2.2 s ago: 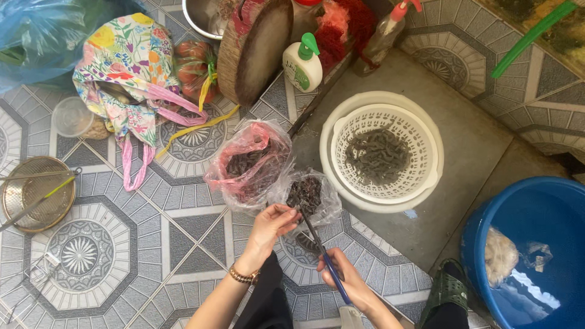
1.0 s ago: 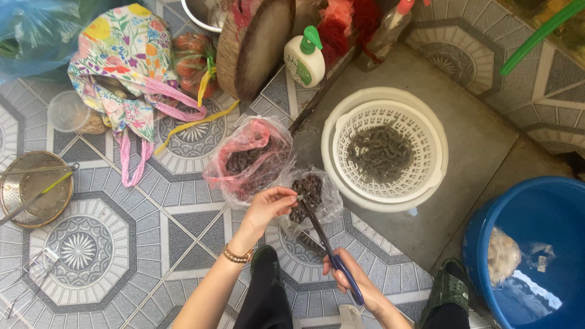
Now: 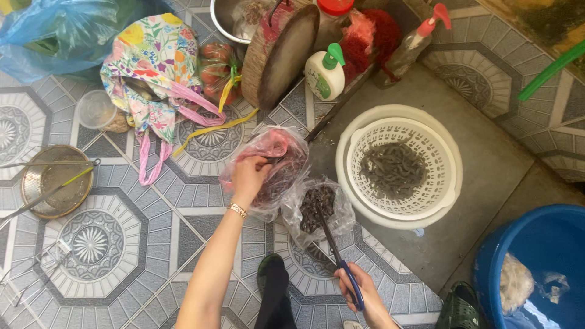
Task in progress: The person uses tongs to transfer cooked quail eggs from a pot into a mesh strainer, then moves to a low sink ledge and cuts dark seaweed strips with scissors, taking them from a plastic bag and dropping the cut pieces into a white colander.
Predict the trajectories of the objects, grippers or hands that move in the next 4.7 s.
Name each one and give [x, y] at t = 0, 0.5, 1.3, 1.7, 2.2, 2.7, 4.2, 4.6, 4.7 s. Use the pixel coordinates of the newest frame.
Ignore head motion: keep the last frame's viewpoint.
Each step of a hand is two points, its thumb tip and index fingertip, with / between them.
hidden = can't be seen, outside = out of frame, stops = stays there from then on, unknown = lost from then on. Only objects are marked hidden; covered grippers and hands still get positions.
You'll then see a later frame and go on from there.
blue-handled scissors: [339, 259] [338, 265] [339, 263] [339, 259] [339, 263] [341, 262] [326, 264] stops
small dark seaweed strip: [271, 161] [280, 194] [309, 214] hidden hidden hidden hidden hidden hidden
small dark seaweed strip: hidden hidden hidden hidden [270, 162] [250, 173] [282, 208] [304, 220] [303, 221]
left hand: [271, 165]/[266, 161] [281, 196]/[280, 189] [308, 217]/[310, 211] [279, 161]/[279, 156] [269, 166]/[267, 164] [251, 181]/[250, 173] [279, 213]/[279, 207] [300, 224]/[301, 219] [299, 224]/[300, 219]
right hand: [341, 271]/[336, 277] [340, 286]/[335, 271] [337, 273]/[340, 280] [340, 272]/[335, 275] [337, 274]/[337, 278] [339, 274]/[339, 277] [328, 292]/[322, 277] [326, 281]/[328, 283] [327, 279]/[328, 284]

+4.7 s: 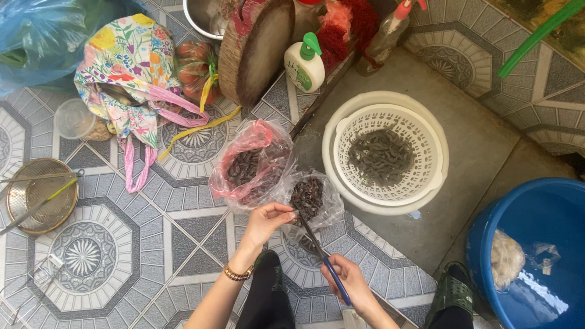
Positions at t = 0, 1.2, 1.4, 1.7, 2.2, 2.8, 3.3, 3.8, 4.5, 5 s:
blue-handled scissors: [324, 255] [325, 253] [327, 253] [329, 252] [334, 244] [332, 245] [318, 254] [331, 251] [333, 249] [323, 256]
small dark seaweed strip: [294, 212] [284, 201] [296, 209] [297, 207] hidden hidden hidden hidden hidden hidden
small dark seaweed strip: hidden hidden hidden hidden hidden [236, 166] [282, 205] [281, 202] hidden hidden
small dark seaweed strip: hidden hidden hidden hidden hidden hidden hidden hidden [247, 157] [288, 211]
left hand: [290, 215]/[291, 210] [282, 204]/[284, 201] [294, 211]/[296, 209] [295, 209]/[297, 208] [267, 151]/[266, 144] [235, 169]/[230, 164] [278, 209]/[280, 202] [273, 199]/[279, 196] [250, 157]/[244, 153] [284, 212]/[289, 214]
right hand: [322, 267]/[324, 271] [322, 276]/[324, 262] [324, 267]/[325, 265] [328, 262]/[328, 270] [337, 258]/[332, 262] [334, 258]/[332, 263] [321, 280]/[318, 264] [332, 261]/[329, 266] [333, 261]/[330, 264] [322, 276]/[319, 263]

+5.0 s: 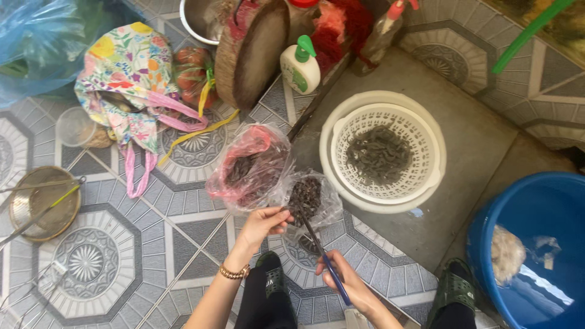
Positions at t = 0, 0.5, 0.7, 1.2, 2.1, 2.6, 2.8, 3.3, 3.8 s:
blue-handled scissors: [324, 255] [328, 255] [331, 251] [325, 250] [326, 251] [327, 249] [333, 251] [335, 246] [329, 252]
small dark seaweed strip: [288, 212] [295, 212] [289, 215] [290, 220] [289, 220] [294, 219] [296, 219] [301, 213] hidden
left hand: [284, 213]/[289, 215] [290, 216]/[296, 216] [288, 218]/[293, 215] [292, 221]/[299, 222] [292, 223]/[299, 219] [294, 222]/[298, 224] [292, 222]/[298, 221] [294, 216]/[301, 210] [355, 173]/[361, 154]
right hand: [324, 276]/[320, 263] [326, 268]/[328, 271] [326, 275]/[335, 259] [319, 284]/[338, 252] [321, 283]/[338, 248] [326, 276]/[340, 255] [331, 268]/[336, 260] [329, 270]/[342, 256] [322, 271]/[332, 263]

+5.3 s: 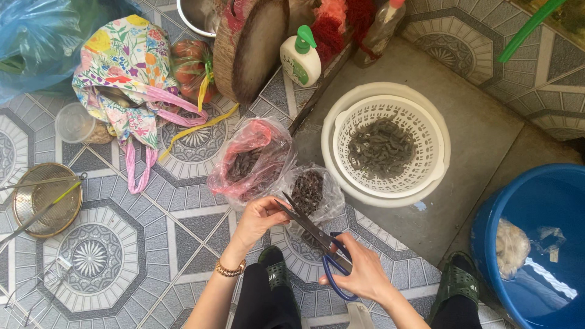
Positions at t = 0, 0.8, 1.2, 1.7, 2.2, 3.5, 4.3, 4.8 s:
blue-handled scissors: [323, 241] [328, 246] [322, 242] [331, 239] [335, 241] [329, 238] [331, 243] [329, 236]
small dark seaweed strip: [282, 210] [291, 212] [285, 212] [294, 203] hidden hidden hidden hidden
small dark seaweed strip: hidden hidden hidden hidden hidden [253, 179] [291, 205] [286, 209]
left hand: [285, 215]/[288, 209] [288, 215]/[287, 209] [287, 216]/[287, 210] [292, 206]/[292, 198] [278, 161]/[282, 154] [249, 183]/[251, 177] [292, 207]/[292, 201] [292, 216]/[292, 208]
right hand: [320, 281]/[334, 243] [320, 272]/[333, 255] [315, 278]/[335, 237] [325, 258]/[337, 251] [330, 261]/[341, 254] [328, 263]/[336, 249] [326, 257]/[333, 254] [326, 267]/[339, 230]

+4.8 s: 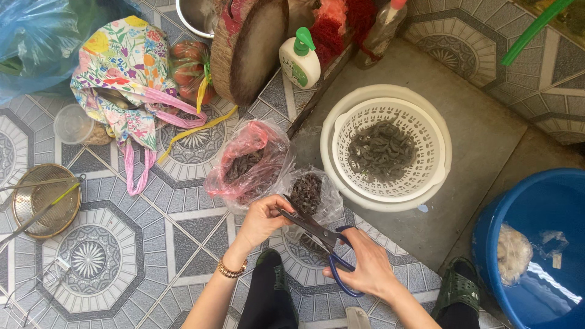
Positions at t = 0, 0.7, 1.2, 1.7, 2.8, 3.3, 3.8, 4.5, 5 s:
small dark seaweed strip: [284, 212] [289, 214] [297, 216] hidden hidden hidden hidden hidden hidden
small dark seaweed strip: hidden hidden hidden hidden [299, 215] [287, 213] [281, 214] [284, 214] [295, 218]
left hand: [291, 220]/[291, 211] [294, 219]/[290, 212] [292, 217]/[288, 211] [267, 152]/[269, 148] [295, 217]/[298, 213] [290, 218]/[292, 210] [288, 220]/[288, 213] stops
right hand: [324, 272]/[338, 235] [323, 278]/[338, 251] [331, 261]/[341, 255] [330, 258]/[341, 253] [323, 275]/[327, 254] [327, 270]/[336, 255] [323, 280]/[338, 245] [322, 280]/[337, 253] [328, 269]/[340, 258]

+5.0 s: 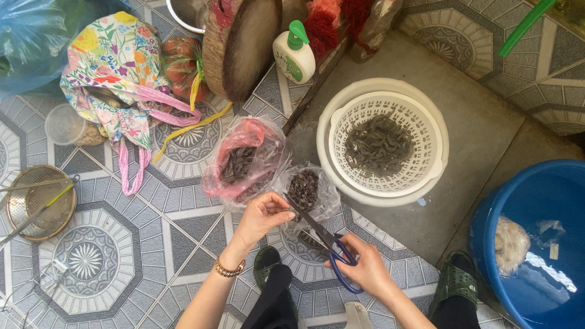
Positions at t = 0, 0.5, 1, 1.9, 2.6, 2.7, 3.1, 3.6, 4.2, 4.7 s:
small dark seaweed strip: hidden hidden hidden [235, 154] [294, 203] [294, 203] [286, 199] [279, 206] [283, 209] [291, 212]
left hand: [289, 215]/[285, 208] [296, 162]/[296, 154] [241, 155]/[244, 145] [239, 163]/[239, 157] [288, 205]/[290, 202] [289, 204]/[291, 202] [282, 203]/[288, 195] [285, 212]/[285, 204] stops
right hand: [327, 264]/[339, 253] [327, 258]/[336, 249] [328, 258]/[337, 250] [332, 253]/[340, 247] [323, 260]/[329, 248] [325, 255]/[330, 250] [330, 260]/[338, 244] [325, 270]/[338, 237] [325, 270]/[340, 247] [330, 263]/[342, 250]

